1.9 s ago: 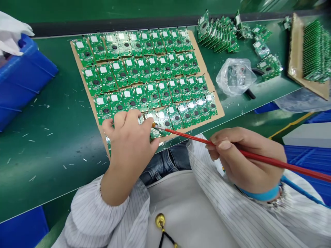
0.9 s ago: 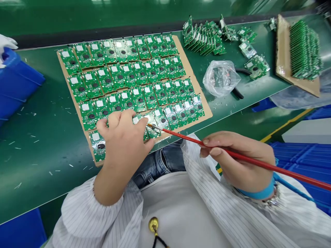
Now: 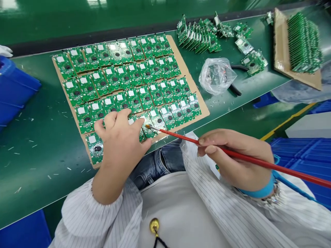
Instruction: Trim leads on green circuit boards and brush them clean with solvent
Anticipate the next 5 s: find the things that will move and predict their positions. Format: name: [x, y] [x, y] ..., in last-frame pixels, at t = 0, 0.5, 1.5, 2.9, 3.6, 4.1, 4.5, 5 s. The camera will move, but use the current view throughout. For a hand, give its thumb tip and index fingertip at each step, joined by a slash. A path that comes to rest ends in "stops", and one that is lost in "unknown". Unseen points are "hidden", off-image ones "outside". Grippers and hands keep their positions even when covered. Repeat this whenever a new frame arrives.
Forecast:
long red-handled brush: [238, 156] [245, 155] [262, 151] [277, 145] [279, 147] [284, 138] [290, 133] [291, 139]
left hand: [149, 136]/[142, 125] [147, 136]/[141, 123] [164, 130]/[152, 118] [163, 130]/[152, 117] [171, 127]/[161, 116] [165, 126]/[161, 115] [175, 123]/[170, 109] [177, 123]/[169, 111]
right hand: [204, 145]/[204, 150] [213, 146]/[213, 154] [214, 137]/[214, 147] [233, 138]/[236, 142] [232, 138]/[231, 142] [243, 132]/[248, 132] [243, 122]/[242, 129] [242, 125]/[238, 137]

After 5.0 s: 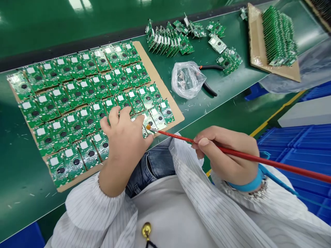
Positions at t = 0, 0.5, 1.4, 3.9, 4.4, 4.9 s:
long red-handled brush: [239, 154] [247, 146] [262, 143] [262, 124] [227, 130] hidden
left hand: [151, 133]/[142, 122] [148, 133]/[142, 119] [157, 127]/[153, 116] unknown
right hand: [198, 138]/[197, 150] [223, 131]/[217, 143] [220, 127]/[215, 138] [266, 106]/[246, 118] [239, 118]/[227, 122] unknown

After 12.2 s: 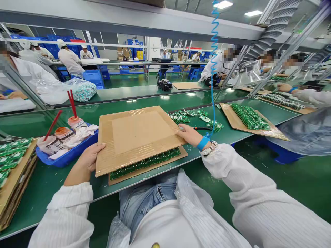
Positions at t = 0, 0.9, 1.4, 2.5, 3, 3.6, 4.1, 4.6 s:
taped brown cardboard sheet: [139, 136] [138, 150] [145, 138] stops
small stack of green circuit boards: [177, 116] [177, 116] [177, 116] [174, 115] [175, 114] [173, 114] [173, 113] [173, 108]
left hand: [108, 147]/[110, 143] [107, 155]/[105, 153] unknown
right hand: [177, 130]/[177, 124] [178, 142]/[178, 136] [185, 114]/[183, 114] [194, 118]/[191, 119] [193, 118]/[189, 119] [187, 115]/[185, 118] [190, 117]/[187, 119] [191, 115]/[188, 117]

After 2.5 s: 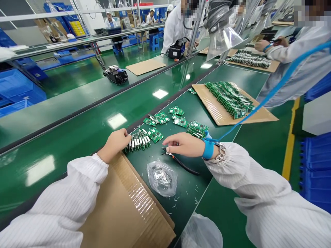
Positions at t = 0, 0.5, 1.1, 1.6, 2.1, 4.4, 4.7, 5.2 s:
small stack of green circuit boards: [137, 141] [136, 139] [135, 140] [133, 139] [128, 138] hidden [138, 225] [151, 212]
black and orange side cutters: [178, 158] [178, 158] [178, 158] [178, 158] [178, 158] [211, 246] [207, 214] [183, 206]
left hand: [133, 136]/[127, 137] [144, 139]/[129, 128] [145, 140]/[128, 126] [144, 142]/[130, 126] [134, 137]/[118, 121] unknown
right hand: [166, 149]/[162, 147] [164, 148]/[160, 146] [155, 141]/[154, 141] [159, 144]/[157, 145] [160, 147]/[157, 145] outside/[189, 242] outside/[188, 209] [193, 216]/[181, 185]

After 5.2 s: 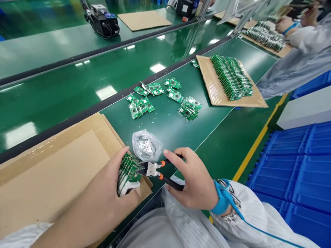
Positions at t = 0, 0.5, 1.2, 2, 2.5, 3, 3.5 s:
small stack of green circuit boards: [129, 175] [133, 170] [135, 166] [134, 176] [135, 180] [138, 174] [134, 181]
black and orange side cutters: [161, 171] [158, 166] [160, 162] [164, 166] [162, 168] [160, 166] [164, 167]
left hand: [138, 180]/[135, 149] [142, 173]/[139, 148] [144, 169]/[142, 151] [141, 182]/[138, 148] [140, 185]/[138, 148] [146, 176]/[144, 153] [136, 191]/[138, 148]
right hand: [170, 179]/[163, 153] [165, 172]/[161, 151] [168, 170]/[161, 151] [172, 174]/[166, 151] [170, 172]/[164, 152] [169, 173]/[162, 154] [172, 173]/[167, 151]

